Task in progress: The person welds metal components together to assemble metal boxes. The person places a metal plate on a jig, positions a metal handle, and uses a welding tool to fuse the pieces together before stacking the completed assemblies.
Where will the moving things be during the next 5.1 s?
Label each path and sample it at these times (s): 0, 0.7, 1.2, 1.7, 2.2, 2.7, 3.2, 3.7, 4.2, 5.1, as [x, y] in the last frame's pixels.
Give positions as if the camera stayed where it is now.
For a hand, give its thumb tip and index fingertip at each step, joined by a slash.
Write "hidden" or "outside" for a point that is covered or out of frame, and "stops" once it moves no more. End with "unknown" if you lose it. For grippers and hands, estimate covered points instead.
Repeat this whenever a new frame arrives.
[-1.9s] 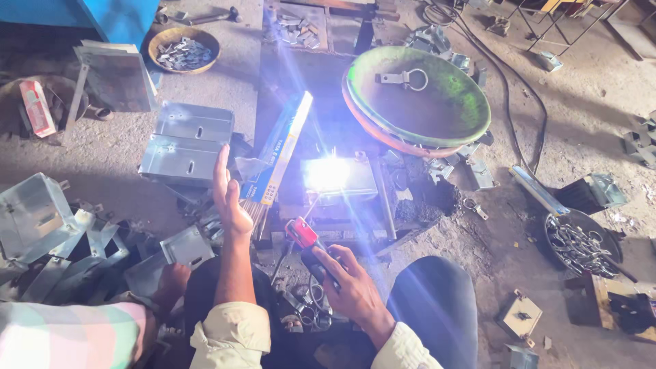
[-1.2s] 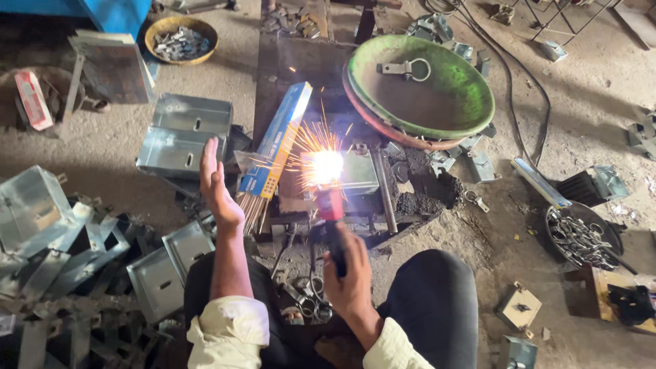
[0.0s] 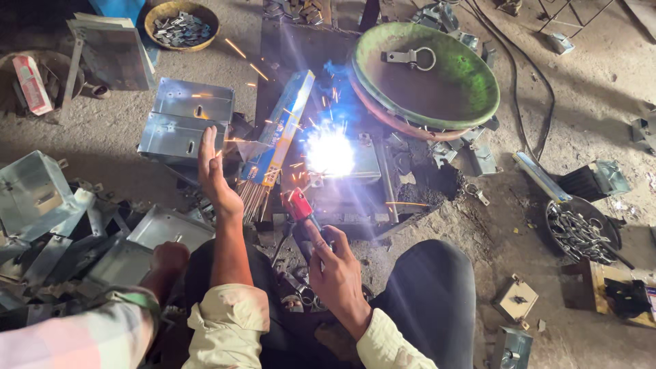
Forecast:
red and black welding electrode holder: [305, 220] [314, 244] [547, 305] [532, 326] stops
galvanized metal box with ring handle: [343, 162] [343, 162] [353, 164] [356, 162] [376, 183] [423, 225] [428, 229] [390, 219] [419, 231] [440, 215]
left hand: [212, 159]/[207, 130] [207, 165]/[203, 134] [322, 196]/[296, 143] [319, 192]/[302, 134] [332, 187]/[336, 198] [326, 242]/[386, 244] [336, 248]/[398, 249] [322, 245]/[356, 236] [340, 249]/[390, 247] [376, 252]/[384, 256]
right hand: [317, 253]/[308, 220] [332, 261]/[320, 237] [548, 299]/[532, 285] [515, 284]/[511, 283] [410, 259]/[409, 241] [412, 216]/[461, 192] [423, 204]/[458, 173] [366, 286]/[376, 257] [462, 191]/[483, 183] [404, 277]/[417, 272]

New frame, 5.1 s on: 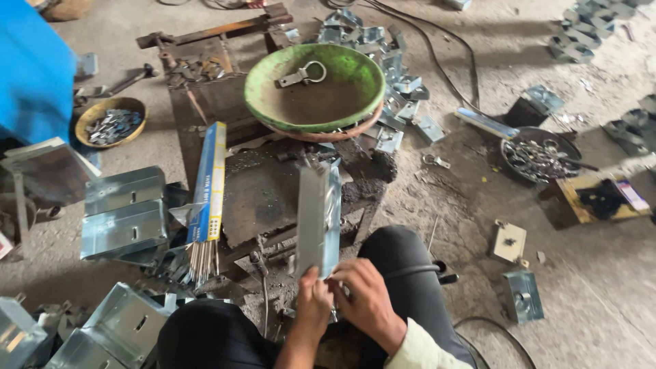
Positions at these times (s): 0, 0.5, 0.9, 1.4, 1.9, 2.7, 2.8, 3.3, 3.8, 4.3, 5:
galvanized metal box with ring handle: [319, 219] [523, 239] [516, 306] hidden hidden hidden hidden hidden hidden [522, 295] [522, 295]
slotted galvanized metal box: [82, 354] [82, 354] [82, 354] [82, 354] outside outside [78, 338] [270, 208] [264, 220] [285, 211] [288, 229]
slotted galvanized metal box: [130, 323] [130, 323] [130, 323] [130, 323] [130, 323] [130, 323] [130, 323] [130, 323] [130, 323] [151, 360] hidden
left hand: [316, 269]/[333, 268] [347, 254]/[318, 237] [197, 307]/[190, 311] [144, 354]/[110, 359] outside outside outside [298, 230]/[298, 220] outside outside [148, 311]/[123, 326]
right hand: [329, 284]/[334, 275] [544, 242]/[543, 243] [531, 267]/[527, 265] [378, 195]/[375, 192] [309, 306]/[300, 287] [323, 293]/[316, 273] [323, 292]/[317, 273] [324, 285]/[315, 265] [293, 278]/[293, 247] [310, 246]/[298, 236] [321, 183]/[320, 174]

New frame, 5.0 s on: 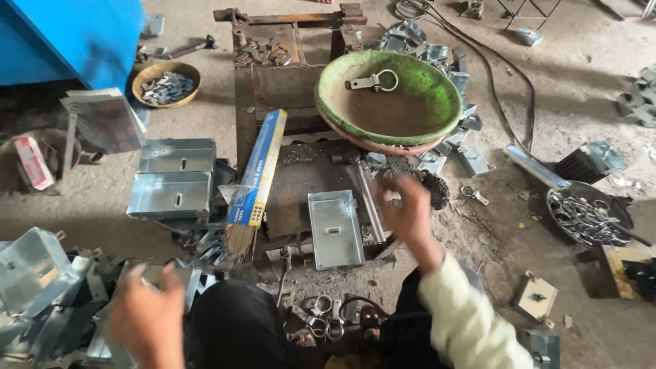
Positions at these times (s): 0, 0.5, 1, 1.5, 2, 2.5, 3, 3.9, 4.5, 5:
metal ring handle with flat tab: [374, 81] [368, 87] [378, 115] [348, 230] [343, 271] [316, 225] [343, 226] [332, 232] [330, 230] [331, 242]
metal-handled hammer: [367, 200] [367, 200] [367, 200] [367, 200] [367, 200] [367, 200] [367, 200] [378, 215] [372, 227] [367, 239]
left hand: [170, 275]/[143, 283] [263, 219]/[258, 216] [258, 212]/[255, 209] [316, 246]/[326, 236] [341, 272]/[334, 268] [335, 237]/[331, 225] [358, 255]/[349, 245] [327, 266]/[342, 246] [334, 266]/[344, 245] [331, 279]/[335, 269]
right hand: [375, 191]/[377, 182] [378, 102]/[369, 72] [371, 120]/[368, 108] [359, 233]/[350, 207] [347, 260]/[342, 242] [359, 249]/[364, 234] [359, 257]/[364, 236] [378, 260]/[373, 254] [423, 320]/[424, 301] [381, 279]/[382, 262]

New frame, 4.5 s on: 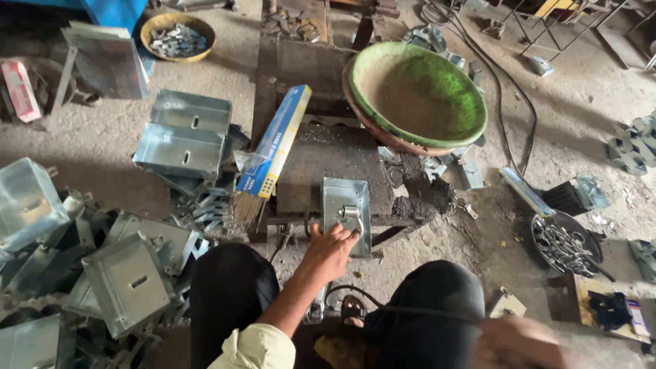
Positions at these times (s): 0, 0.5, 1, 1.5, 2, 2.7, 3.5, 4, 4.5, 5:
slotted galvanized metal box: [345, 216] [348, 223] [349, 222] [354, 191] [330, 165] [325, 165] [325, 166] [327, 160] [332, 175] [324, 176]
metal-handled hammer: [393, 221] [390, 231] [379, 233] [400, 220] [412, 216] [377, 196] [352, 210] [385, 188] [383, 200] [383, 200]
left hand: [345, 253]/[357, 234] [338, 265]/[344, 256] [342, 263]/[348, 256] [363, 176]/[344, 190] [336, 127]/[321, 144] [329, 127]/[319, 144] [330, 129]/[317, 144] [330, 124]/[318, 141] [321, 214]/[313, 225] [328, 181]/[314, 156]
right hand: [435, 314]/[437, 297] [397, 271]/[398, 256] [381, 263]/[391, 238] [391, 246]/[399, 227] [393, 248]/[404, 236] [376, 230]/[380, 216] [366, 240]/[363, 218] [381, 200]/[381, 180] [512, 284]/[507, 272] [523, 278]/[536, 273]

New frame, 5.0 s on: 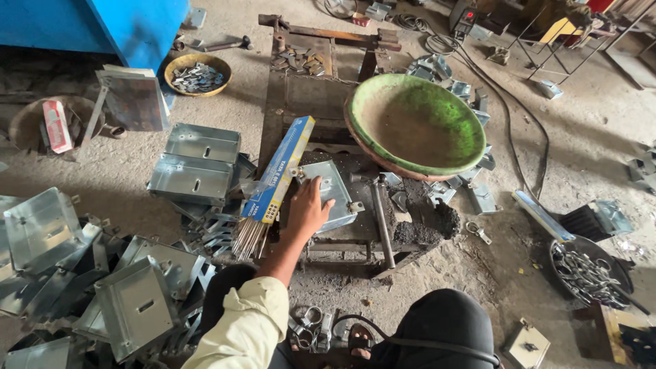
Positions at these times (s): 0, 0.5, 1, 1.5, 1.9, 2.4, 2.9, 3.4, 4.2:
red and black welding electrode holder: hidden [561, 291] [468, 253] [469, 258] [469, 261] [404, 262] [392, 249] stops
slotted galvanized metal box: [327, 195] [319, 199] [335, 205] [330, 206] [332, 200] stops
left hand: [331, 200]/[318, 176] [311, 195]/[320, 181] [338, 193]/[336, 191] [331, 190]/[331, 187] [329, 188]/[331, 184] [328, 184]/[332, 180] [329, 184]/[332, 181] [328, 184]/[330, 181] [324, 189]/[330, 183]
right hand: [531, 303]/[545, 298] [514, 295]/[552, 287] [432, 269]/[486, 253] [430, 271]/[483, 260] [431, 272]/[484, 262] [375, 285]/[418, 261] [362, 272]/[403, 251] [361, 275]/[399, 253] [366, 276]/[400, 253]

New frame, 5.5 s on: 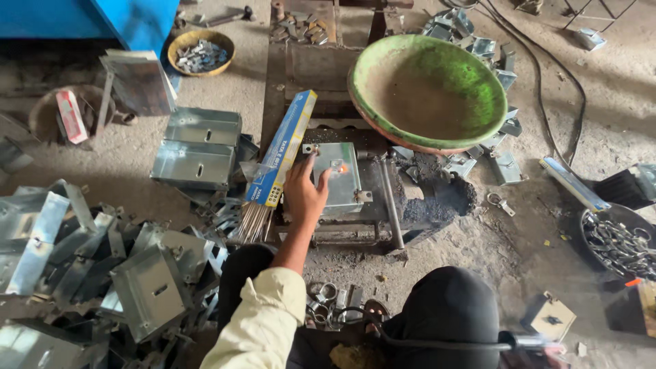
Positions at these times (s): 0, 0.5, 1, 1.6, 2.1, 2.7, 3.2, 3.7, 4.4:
red and black welding electrode holder: [528, 344] [496, 347] [506, 354] [526, 368] [526, 368] [526, 368] [526, 368] [557, 297] [413, 240]
slotted galvanized metal box: [336, 177] [332, 178] [328, 183] [376, 236] [370, 236] [363, 234] [355, 189] [342, 197] [338, 195]
metal ring handle with flat tab: hidden hidden [322, 196] [372, 247] [369, 247] [358, 247] hidden hidden hidden
left hand: [331, 168]/[315, 155] [361, 206]/[306, 195] [278, 215]/[331, 210] [326, 266]/[360, 255] [328, 269]/[363, 256] [323, 271]/[379, 263] [320, 216]/[320, 161] [306, 223]/[305, 169] [301, 217]/[289, 171]
right hand: [516, 326]/[527, 314] [498, 334]/[502, 329] [451, 332]/[452, 318] [356, 305]/[356, 272] [360, 303]/[354, 274] [447, 297]/[464, 275] [506, 350]/[466, 365] [565, 294]/[549, 270] [379, 255]/[416, 233]

